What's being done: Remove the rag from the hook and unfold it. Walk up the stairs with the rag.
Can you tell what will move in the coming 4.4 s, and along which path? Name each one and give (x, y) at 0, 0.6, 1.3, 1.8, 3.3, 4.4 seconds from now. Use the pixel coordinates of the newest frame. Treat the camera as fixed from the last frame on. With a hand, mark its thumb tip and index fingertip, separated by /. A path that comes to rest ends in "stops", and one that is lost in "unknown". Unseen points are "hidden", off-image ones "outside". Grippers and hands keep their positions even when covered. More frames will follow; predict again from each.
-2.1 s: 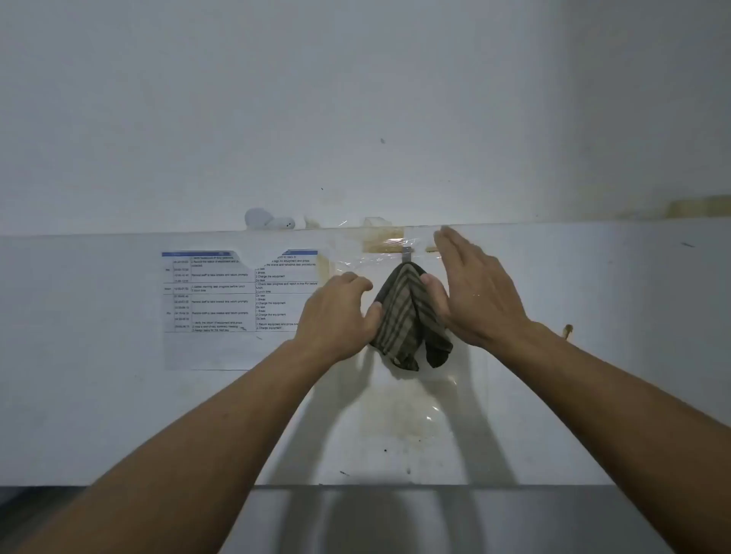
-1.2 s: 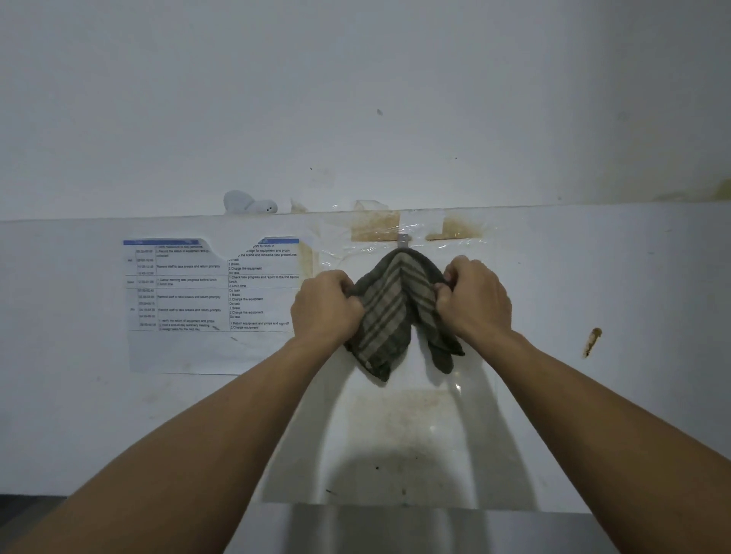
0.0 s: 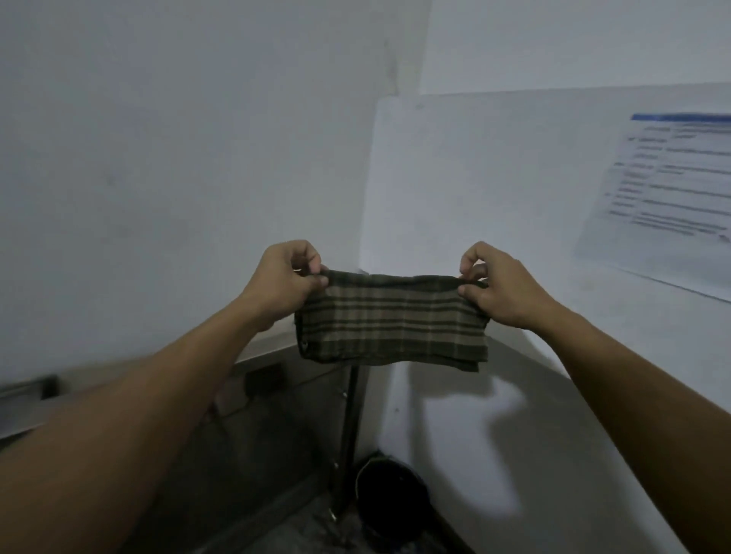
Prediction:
green plaid rag: (393, 320) (177, 348) outside hidden hidden hidden
left hand: (321, 279)/(318, 276) (90, 350)/(91, 334) outside unknown
right hand: (460, 289)/(463, 275) (225, 300)/(209, 301) outside unknown

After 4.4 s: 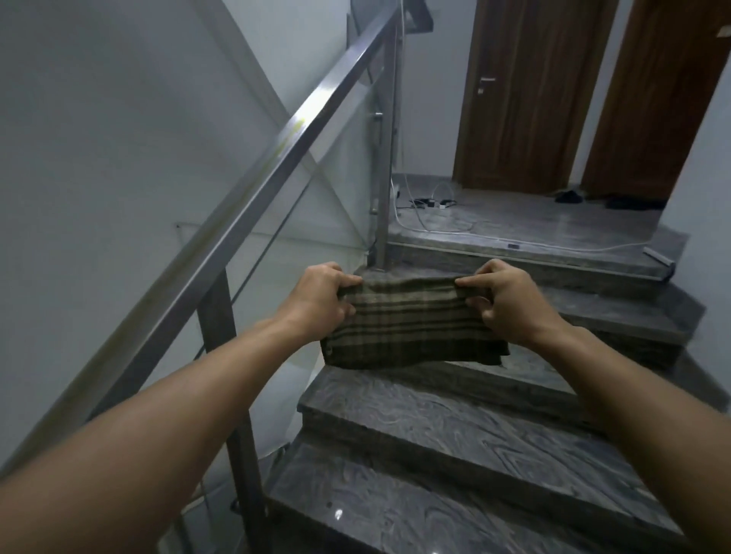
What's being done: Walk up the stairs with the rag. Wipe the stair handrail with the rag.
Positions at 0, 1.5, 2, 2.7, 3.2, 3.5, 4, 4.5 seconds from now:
green plaid rag: (410, 322) (373, 62) (362, 55) (360, 57) (355, 61) (348, 75) (332, 99) (308, 130)
left hand: (352, 305)/(358, 274) (343, 47)/(339, 36) (338, 53)/(335, 52) (362, 67)/(351, 45) (356, 77)/(344, 51) (350, 88)/(334, 61) (332, 115)/(316, 84) (310, 150)/(286, 115)
right hand: (469, 299)/(457, 279) (400, 40)/(394, 38) (374, 25)/(365, 27) (371, 45)/(362, 34) (365, 62)/(353, 36) (360, 74)/(343, 50) (344, 94)/(322, 70) (326, 130)/(295, 107)

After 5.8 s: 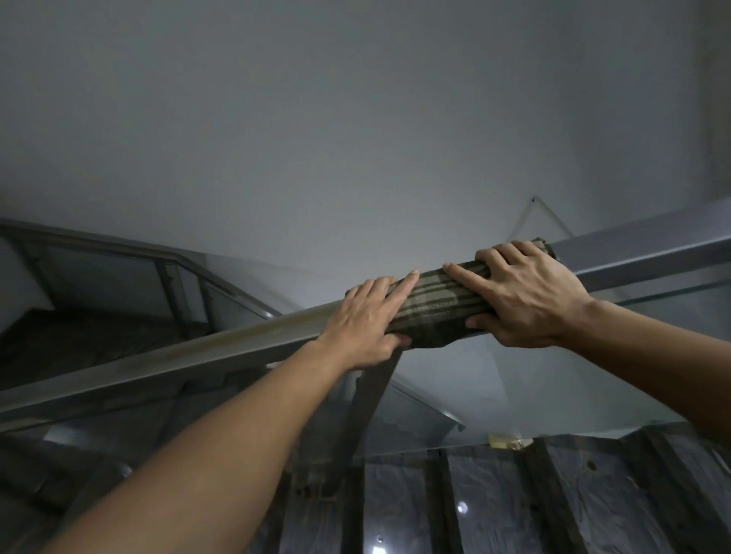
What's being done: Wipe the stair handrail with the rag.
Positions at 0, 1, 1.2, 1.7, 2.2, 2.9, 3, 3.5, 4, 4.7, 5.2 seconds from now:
green plaid rag: (440, 305) (174, 368) (140, 376) (58, 393) outside outside outside outside outside outside outside
left hand: (411, 334)/(413, 265) (143, 386)/(153, 338) (109, 399)/(119, 352) (36, 411)/(42, 370) outside outside outside outside outside outside outside
right hand: (467, 320)/(454, 261) (176, 382)/(170, 336) (139, 389)/(139, 343) (55, 405)/(61, 365) outside outside outside outside outside outside outside

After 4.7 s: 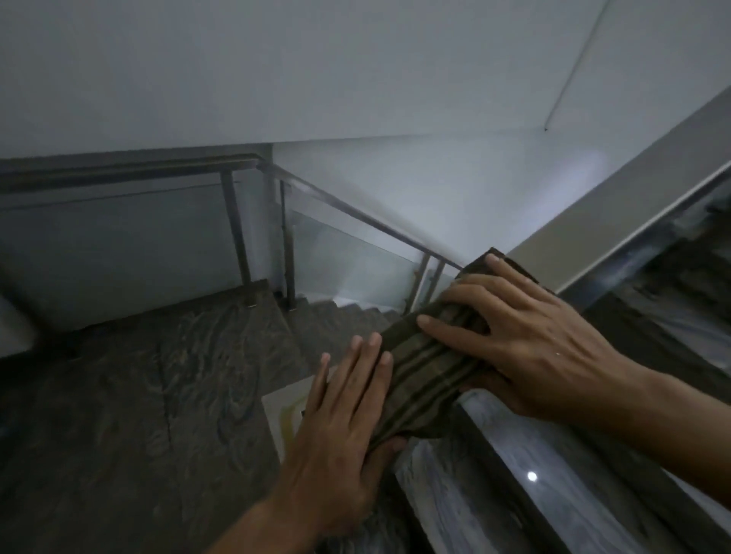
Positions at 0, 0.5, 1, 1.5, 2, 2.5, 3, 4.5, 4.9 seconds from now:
green plaid rag: (423, 368) (397, 368) (374, 372) (368, 390) (344, 416) (327, 435) (298, 466) (292, 404) (310, 388)
left hand: (406, 424)/(385, 350) (355, 457)/(367, 364) (333, 427)/(345, 349) (334, 423)/(357, 356) (327, 449)/(351, 379) (302, 439)/(330, 413) (281, 445)/(321, 448) (299, 393)/(333, 377) (331, 379)/(359, 374)
right hand: (455, 373)/(426, 315) (403, 429)/(412, 301) (351, 414)/(399, 299) (348, 403)/(396, 328) (323, 418)/(376, 382) (316, 446)/(344, 435) (280, 479)/(320, 467) (255, 420)/(289, 422) (259, 387)/(292, 392)

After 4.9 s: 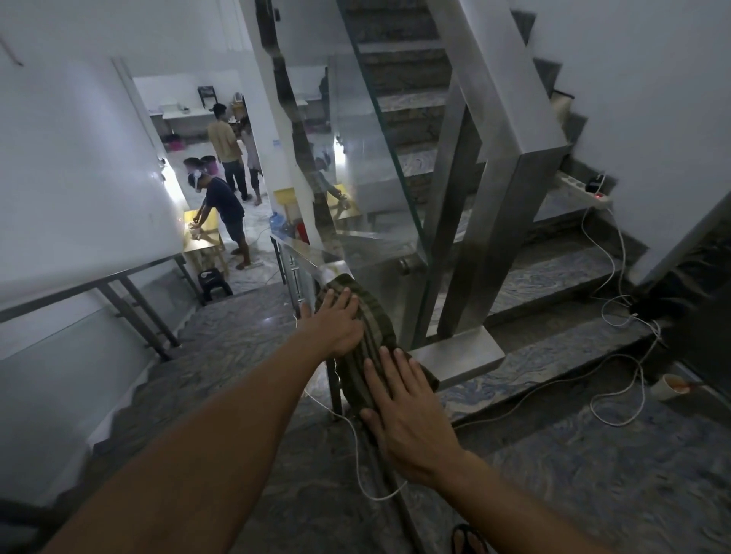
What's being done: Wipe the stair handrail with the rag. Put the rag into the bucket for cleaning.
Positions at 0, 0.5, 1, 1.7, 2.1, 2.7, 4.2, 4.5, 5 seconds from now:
green plaid rag: (369, 340) (355, 309) (332, 275) (307, 301) (303, 351) (436, 405) outside outside outside
left hand: (361, 316)/(355, 291) (360, 293)/(348, 265) (327, 269)/(322, 270) (289, 293)/(291, 303) (297, 314)/(293, 337) (375, 398)/(392, 365) outside outside outside
right hand: (364, 402)/(373, 361) (347, 367)/(356, 340) (330, 308)/(338, 280) (321, 307)/(315, 292) (339, 334)/(319, 335) (479, 393)/(478, 383) outside outside outside

